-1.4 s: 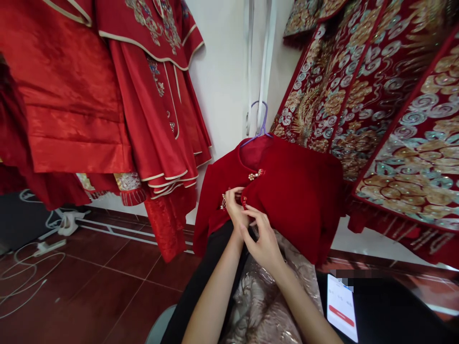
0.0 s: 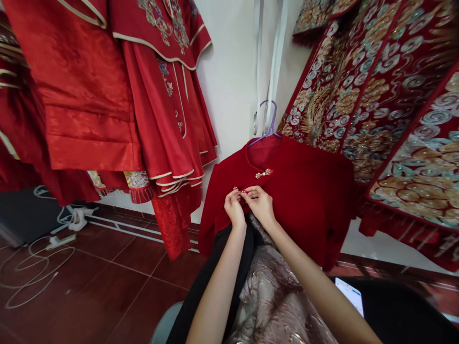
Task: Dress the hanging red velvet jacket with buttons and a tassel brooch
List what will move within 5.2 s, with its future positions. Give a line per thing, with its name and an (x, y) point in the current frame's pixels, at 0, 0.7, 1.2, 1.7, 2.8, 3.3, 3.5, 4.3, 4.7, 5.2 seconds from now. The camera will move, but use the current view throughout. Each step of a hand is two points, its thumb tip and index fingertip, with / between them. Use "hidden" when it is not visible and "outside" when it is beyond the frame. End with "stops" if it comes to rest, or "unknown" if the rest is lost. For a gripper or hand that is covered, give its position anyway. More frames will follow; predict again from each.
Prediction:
left hand: (233, 195)/(237, 191) (238, 193)/(239, 190) (239, 192)/(240, 190) (231, 204)/(235, 200) (237, 215)/(236, 212) (255, 220)/(254, 216) (258, 228)/(259, 224) (255, 224)/(254, 221) (258, 224)/(257, 223) (255, 225)/(257, 223)
right hand: (243, 193)/(246, 192) (243, 191)/(245, 191) (245, 190)/(245, 190) (269, 218)/(260, 216) (274, 217)/(274, 212) (268, 231)/(270, 232) (265, 223)/(265, 224) (261, 220)/(263, 220) stops

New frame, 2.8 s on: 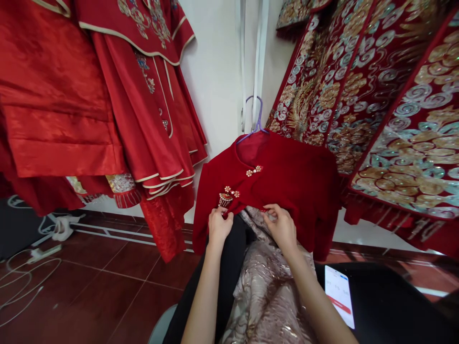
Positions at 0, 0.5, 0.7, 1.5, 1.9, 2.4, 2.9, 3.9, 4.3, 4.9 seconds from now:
left hand: (229, 213)/(228, 211) (246, 217)/(245, 214) (249, 225)/(250, 221) (246, 221)/(245, 218) (249, 222)/(249, 220) (246, 223)/(249, 220) (246, 221)/(247, 218) (246, 223)/(249, 221) (251, 221)/(250, 220) (232, 192)/(234, 194)
right hand: (265, 213)/(265, 208) (258, 228)/(260, 229) (255, 221)/(255, 221) (252, 217)/(254, 217) (253, 217)/(254, 216) (252, 218)/(252, 217) (252, 217)/(252, 212) (258, 224)/(257, 219) (254, 222)/(255, 220) (260, 219)/(264, 219)

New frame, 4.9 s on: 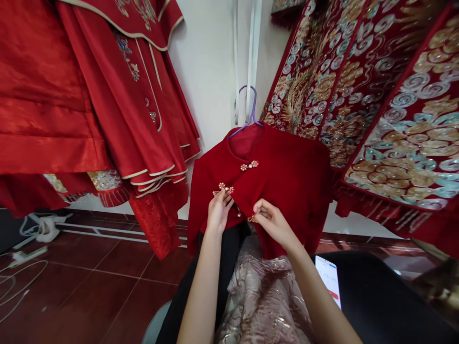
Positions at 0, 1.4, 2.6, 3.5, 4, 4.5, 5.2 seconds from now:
red velvet jacket: (262, 184) (261, 184) (279, 186) (267, 153) (261, 166) (216, 208) (216, 208)
pale pink brocade sleeveless dress: (262, 296) (262, 296) (262, 296) (271, 249) (269, 250) (271, 253) (271, 258)
left hand: (225, 187)/(227, 189) (218, 182)/(221, 190) (252, 164)/(250, 166) (225, 158)/(218, 161) (218, 150)/(207, 153) (202, 158)/(202, 159) (207, 181)/(206, 180)
right hand: (254, 214)/(257, 214) (254, 215)/(257, 214) (290, 209)/(290, 209) (288, 160)/(300, 156) unknown

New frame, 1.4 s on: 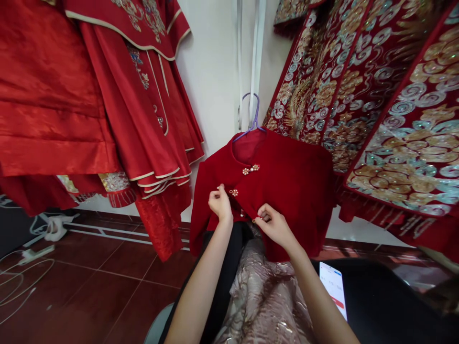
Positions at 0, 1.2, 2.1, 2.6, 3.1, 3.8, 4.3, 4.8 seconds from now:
red velvet jacket: (264, 188) (280, 191) (269, 159) (264, 171) (220, 210) stops
pale pink brocade sleeveless dress: (264, 298) (264, 298) (273, 253) (272, 254) (274, 257) (274, 263) (277, 272) (276, 279)
left hand: (222, 186)/(225, 193) (255, 169)/(253, 171) (229, 163)/(222, 165) (222, 154)/(211, 157) (207, 162)/(206, 163) (211, 185)/(210, 184) (226, 165)/(230, 174) (223, 169)/(226, 172)
right hand: (256, 219)/(260, 218) (293, 214)/(293, 213) (290, 165)/(303, 161) unknown

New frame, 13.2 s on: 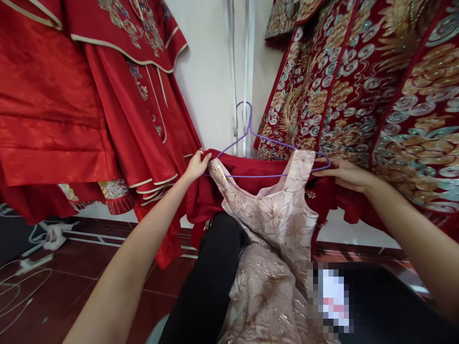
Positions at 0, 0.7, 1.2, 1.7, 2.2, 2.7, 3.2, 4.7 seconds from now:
red velvet jacket: (257, 176) (263, 169) (260, 169) (257, 174) (265, 193) (259, 196) stops
left hand: (212, 153)/(209, 156) (203, 148)/(200, 149) (213, 168)/(212, 169) (215, 174)/(216, 177) (210, 166)/(210, 171) (251, 181)/(245, 173) (247, 187)/(248, 181) (249, 189)/(251, 179)
right hand: (315, 172)/(306, 163) (343, 119)/(338, 113) (303, 176)/(311, 166) (277, 179)/(281, 184) (270, 184)/(273, 177) (263, 184)/(261, 177) (262, 186)/(254, 181) (260, 186)/(256, 175)

